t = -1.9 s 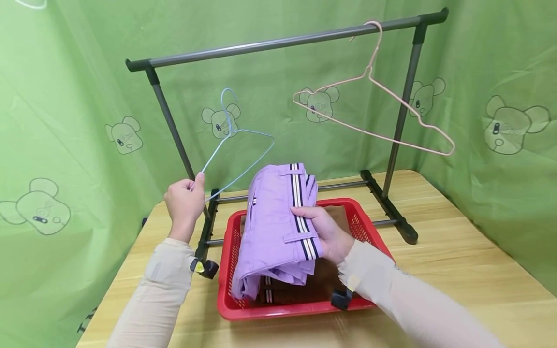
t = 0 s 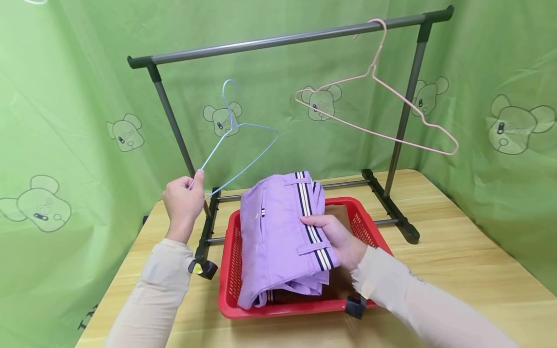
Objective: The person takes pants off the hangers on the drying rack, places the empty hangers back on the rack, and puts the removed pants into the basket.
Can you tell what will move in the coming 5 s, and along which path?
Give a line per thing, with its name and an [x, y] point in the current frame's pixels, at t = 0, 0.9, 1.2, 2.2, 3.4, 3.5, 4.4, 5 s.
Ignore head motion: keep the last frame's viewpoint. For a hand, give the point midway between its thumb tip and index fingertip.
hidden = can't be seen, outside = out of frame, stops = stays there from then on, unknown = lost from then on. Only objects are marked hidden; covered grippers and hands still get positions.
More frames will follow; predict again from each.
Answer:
light blue wire hanger: [236, 145] [239, 134] [238, 130] [235, 110] [240, 113] [241, 115] [235, 116] [242, 116]
folded purple pants: [285, 238] [292, 240] [294, 242] [299, 245] [303, 248] [303, 248] [307, 249] [309, 249]
left hand: [214, 182] [214, 177] [214, 174] [212, 157] [222, 150] [223, 151] [225, 151] [223, 156]
right hand: [307, 220] [319, 224] [322, 225] [332, 228] [338, 232] [339, 233] [345, 234] [349, 231]

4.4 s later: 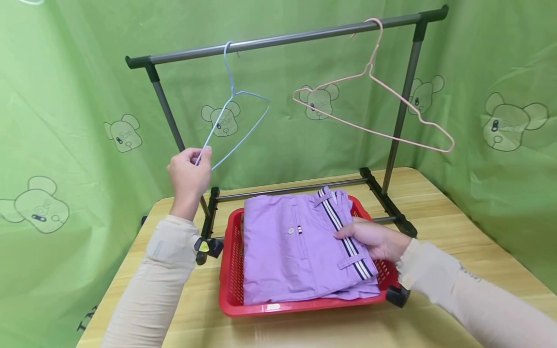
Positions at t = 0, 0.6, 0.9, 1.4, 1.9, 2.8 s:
left hand: [224, 150] [222, 155] [222, 160] [221, 167] [225, 180] [233, 207]
right hand: [344, 231] [348, 228] [354, 215] [329, 204] [315, 237] [321, 249]

